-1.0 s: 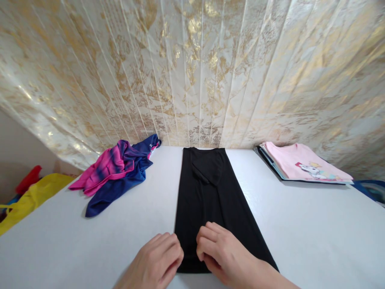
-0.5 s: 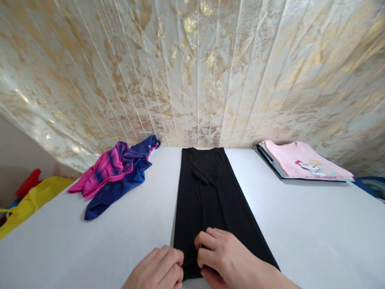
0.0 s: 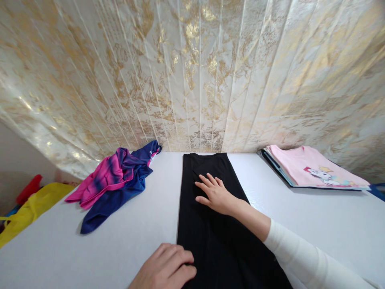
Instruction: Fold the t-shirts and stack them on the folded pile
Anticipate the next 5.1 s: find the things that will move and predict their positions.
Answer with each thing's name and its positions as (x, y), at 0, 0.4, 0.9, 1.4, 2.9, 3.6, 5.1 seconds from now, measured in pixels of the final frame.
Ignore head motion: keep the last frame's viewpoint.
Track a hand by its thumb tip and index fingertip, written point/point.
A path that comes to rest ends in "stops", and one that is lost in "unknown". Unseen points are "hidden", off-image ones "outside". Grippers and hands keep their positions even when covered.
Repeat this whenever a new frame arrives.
black t-shirt: (217, 218) (214, 206) (216, 190) (214, 189) stops
left hand: (192, 285)/(198, 269) (200, 183)/(198, 171) (198, 165)/(200, 159) (187, 222)/(189, 223) (201, 253)/(204, 218) (196, 255)/(199, 216) (190, 220)/(197, 221)
right hand: (197, 198)/(196, 183) (220, 182)/(220, 171) (200, 184)/(196, 183) (193, 193)/(194, 194) (189, 191)/(184, 178) (187, 197)/(188, 180) (210, 224)/(202, 222)

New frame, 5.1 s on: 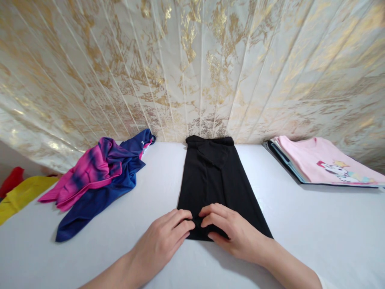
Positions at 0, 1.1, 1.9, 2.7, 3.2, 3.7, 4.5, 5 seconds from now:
left hand: (187, 229)/(196, 229) (190, 239)/(195, 238) (188, 237)/(194, 239) (184, 236)/(195, 236) (201, 288)/(209, 230) (189, 245)/(205, 220) (181, 218)/(180, 224) (179, 220)/(186, 227)
right hand: (212, 232)/(202, 231) (214, 241)/(209, 240) (213, 239)/(206, 236) (214, 237)/(207, 239) (222, 202)/(206, 196) (206, 216)/(194, 197) (200, 226)/(191, 222) (206, 213)/(197, 218)

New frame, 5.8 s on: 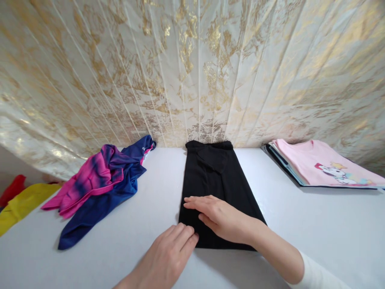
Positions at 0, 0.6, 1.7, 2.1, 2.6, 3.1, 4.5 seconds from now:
left hand: (187, 242)/(200, 238) (207, 277)/(207, 240) (248, 235)/(253, 239) (254, 254)/(260, 243) (261, 237)/(256, 229) (272, 236)/(265, 236) (250, 235)/(251, 232)
right hand: (204, 214)/(185, 206) (181, 189)/(187, 170) (247, 214)/(245, 217) (239, 193)/(230, 184) (241, 173)/(235, 171) (238, 172)/(240, 174) (272, 243)/(272, 233)

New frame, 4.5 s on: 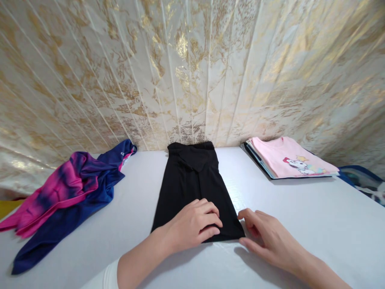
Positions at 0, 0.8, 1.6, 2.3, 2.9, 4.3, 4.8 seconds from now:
black t-shirt: (194, 191) (193, 192) (192, 193) (193, 198) (193, 201) (192, 195) (192, 197)
left hand: (220, 232)/(222, 229) (220, 243)/(222, 232) (208, 232)/(221, 218) (220, 235)/(229, 214) (222, 248)/(231, 222) (194, 225)/(190, 195) (183, 189)/(183, 178)
right hand: (241, 236)/(241, 227) (249, 236)/(245, 238) (211, 192)/(203, 183) (205, 177)/(202, 166) (207, 183)/(205, 168) (187, 170)/(181, 170) (188, 172)/(188, 173)

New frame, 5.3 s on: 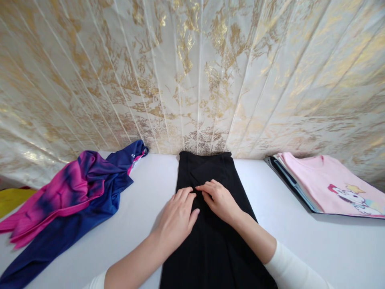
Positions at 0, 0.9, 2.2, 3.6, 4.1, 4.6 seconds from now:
left hand: (196, 207)/(197, 197) (206, 208)/(211, 192) (219, 187)/(219, 186) (220, 187)/(222, 185) (224, 193)/(222, 192) (227, 211)/(226, 195)
right hand: (204, 191)/(195, 190) (239, 188)/(223, 185) (233, 195)/(226, 193) (237, 200)/(226, 197) (237, 204)/(220, 198) (242, 202)/(225, 195)

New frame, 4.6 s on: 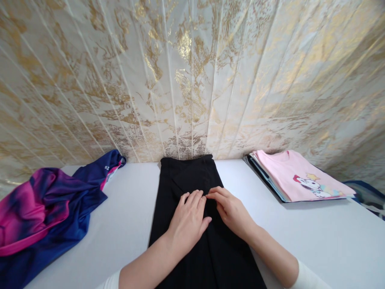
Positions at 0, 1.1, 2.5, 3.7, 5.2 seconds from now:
left hand: (209, 215)/(207, 199) (185, 203)/(196, 193) (177, 193)/(176, 194) (183, 233)/(184, 209) (182, 234)/(180, 206)
right hand: (222, 203)/(206, 199) (201, 186)/(197, 176) (182, 192)/(175, 189) (187, 197)/(180, 194) (188, 200)/(175, 193)

